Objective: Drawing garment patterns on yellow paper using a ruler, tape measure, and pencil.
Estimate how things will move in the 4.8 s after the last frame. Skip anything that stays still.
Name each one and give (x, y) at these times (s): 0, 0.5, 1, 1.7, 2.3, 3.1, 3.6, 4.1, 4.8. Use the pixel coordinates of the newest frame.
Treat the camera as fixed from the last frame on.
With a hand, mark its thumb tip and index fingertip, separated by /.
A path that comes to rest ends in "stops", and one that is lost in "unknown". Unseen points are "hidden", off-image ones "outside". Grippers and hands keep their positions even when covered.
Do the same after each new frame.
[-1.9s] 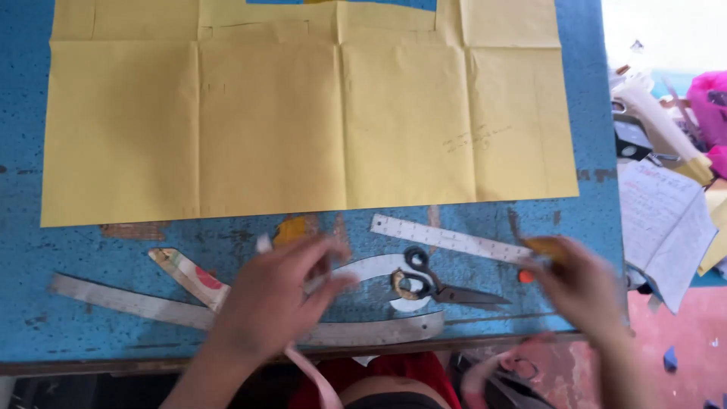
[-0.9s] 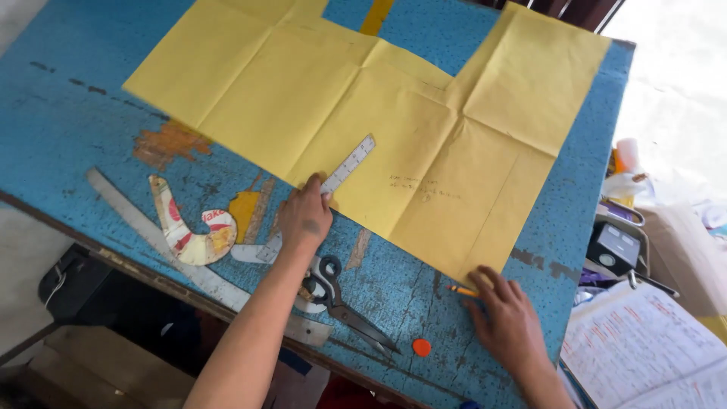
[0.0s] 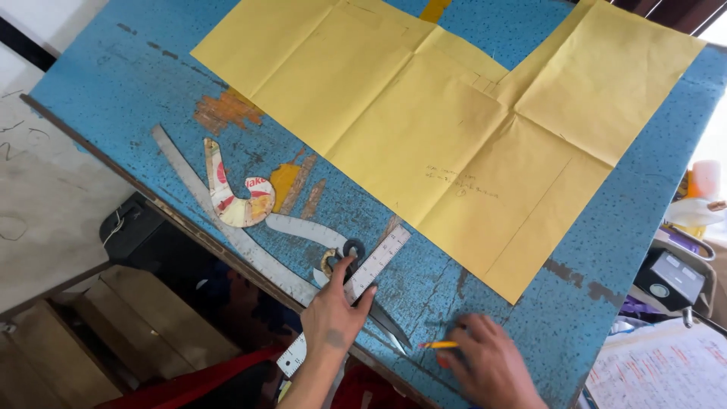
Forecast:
short straight metal ruler: (348, 295) (432, 321) (432, 325) (428, 329) (429, 329) (350, 262) (290, 202) (297, 206) (298, 207)
yellow pencil: (445, 344) (561, 321) (536, 296) (532, 297) (530, 300) (498, 315) (390, 215) (367, 163) (365, 169)
left hand: (374, 288)/(349, 258) (431, 322)/(432, 303) (433, 328)/(429, 309) (431, 331)/(428, 310) (430, 328)/(428, 311) (342, 266)/(344, 252) (285, 196)/(294, 190) (290, 205)/(296, 199) (290, 206)/(296, 197)
right hand: (439, 354)/(446, 342) (554, 306)/(522, 308) (513, 284)/(506, 276) (510, 284)/(502, 281) (507, 286)/(501, 282) (477, 286)/(467, 273) (374, 203)/(370, 200) (351, 152)/(349, 154) (349, 159)/(348, 161)

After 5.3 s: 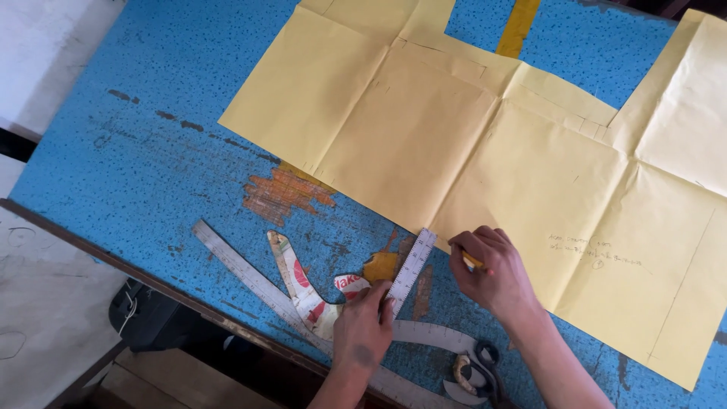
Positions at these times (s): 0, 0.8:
short straight metal ruler: (395, 295) (285, 229)
yellow pencil: (471, 259) (365, 183)
left hand: (393, 301)/(390, 283) (285, 227)/(287, 217)
right hand: (456, 247)/(451, 252) (347, 180)/(338, 175)

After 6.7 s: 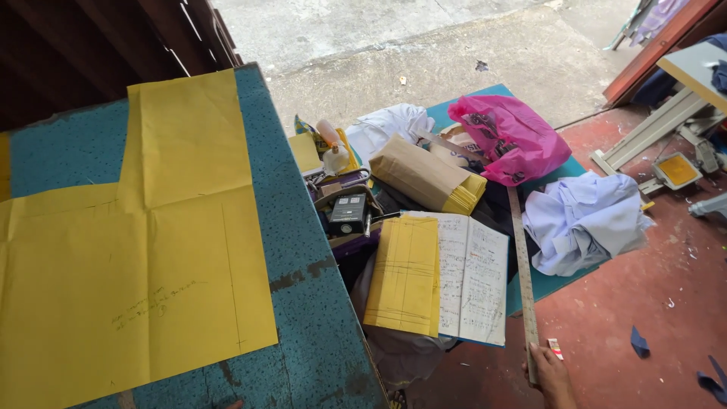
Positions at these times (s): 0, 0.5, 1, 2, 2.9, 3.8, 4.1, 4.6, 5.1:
folded yellow pattern piece: (404, 275) (404, 275) (406, 271) (442, 275) (452, 282) (426, 332) (444, 317) (480, 296) (487, 312)
open handwritten notebook: (466, 278) (466, 278) (464, 270) (387, 278) (398, 278) (564, 264) (564, 264) (564, 264) (542, 245)
right hand: (534, 340)/(528, 349) (425, 289)/(447, 285) (420, 282)/(441, 275) (464, 291)/(473, 290) (473, 300)/(477, 293) (460, 345)/(447, 328) (469, 329)/(461, 318) (502, 307)/(496, 309) (519, 318)/(511, 303)

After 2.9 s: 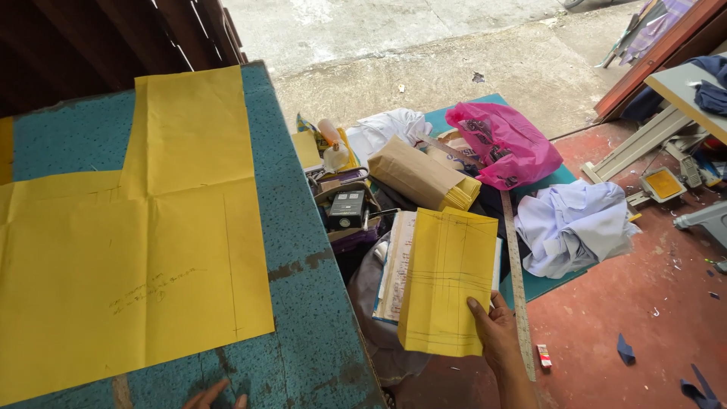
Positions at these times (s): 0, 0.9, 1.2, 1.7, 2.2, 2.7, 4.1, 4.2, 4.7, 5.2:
folded yellow pattern piece: (449, 282) (423, 329) (440, 316) (476, 298) (484, 311) (502, 317) (505, 297) (496, 300) (508, 307) (509, 314)
open handwritten notebook: (400, 270) (562, 244) (562, 244) (562, 244) (533, 233) (536, 239) (445, 254) (444, 253) (450, 262) (445, 273)
left hand: (250, 388)/(228, 379) (408, 336)/(413, 328) (413, 337)/(404, 314) (427, 333)/(417, 305) (439, 294)/(445, 287) (496, 288)/(464, 264) (435, 270)/(430, 256) (428, 266)/(423, 249) (484, 287)/(468, 269) (433, 319)/(430, 298)
right hand: (469, 300)/(473, 293) (456, 342)/(443, 326) (464, 329)/(456, 319) (496, 310)/(490, 312) (513, 319)/(505, 304) (511, 326)/(493, 314) (525, 317)/(521, 307) (518, 311)/(517, 303) (517, 286)/(510, 282) (502, 292)/(516, 280)

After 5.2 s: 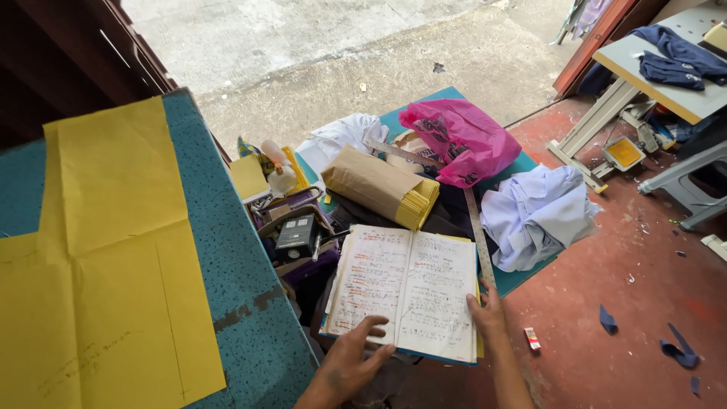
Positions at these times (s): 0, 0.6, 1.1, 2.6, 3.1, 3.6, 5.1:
L-shaped metal square ruler: (482, 250) (482, 250) hidden (477, 274) (477, 263) (271, 260) hidden
left hand: (393, 345)/(389, 321) (299, 408)/(295, 377) outside unknown
right hand: (469, 295)/(483, 279) (495, 316)/(495, 312) (408, 285)/(408, 267) (519, 332)/(538, 325) (515, 322)/(516, 319) (413, 394)/(427, 364) unknown

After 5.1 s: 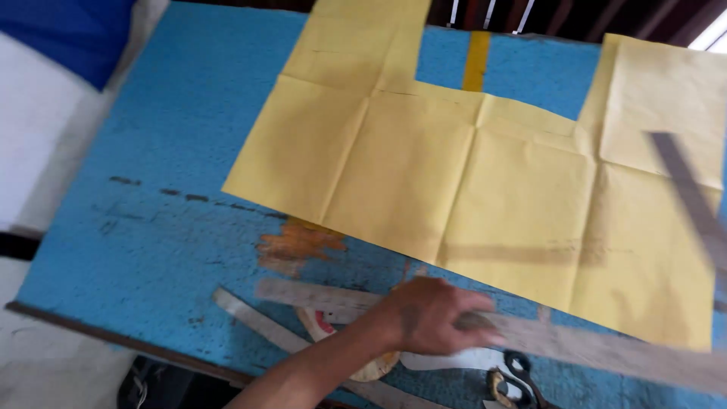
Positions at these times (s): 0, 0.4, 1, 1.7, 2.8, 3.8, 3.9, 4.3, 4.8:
L-shaped metal square ruler: (568, 341) (582, 349) (584, 305) (599, 297) (605, 293) (604, 300) (600, 299) (608, 300) (611, 301)
left hand: (496, 337)/(483, 329) (593, 359)/(593, 366) (502, 285)/(485, 285) (529, 283)/(508, 281) (439, 340)/(430, 328) (492, 306)/(473, 278) stops

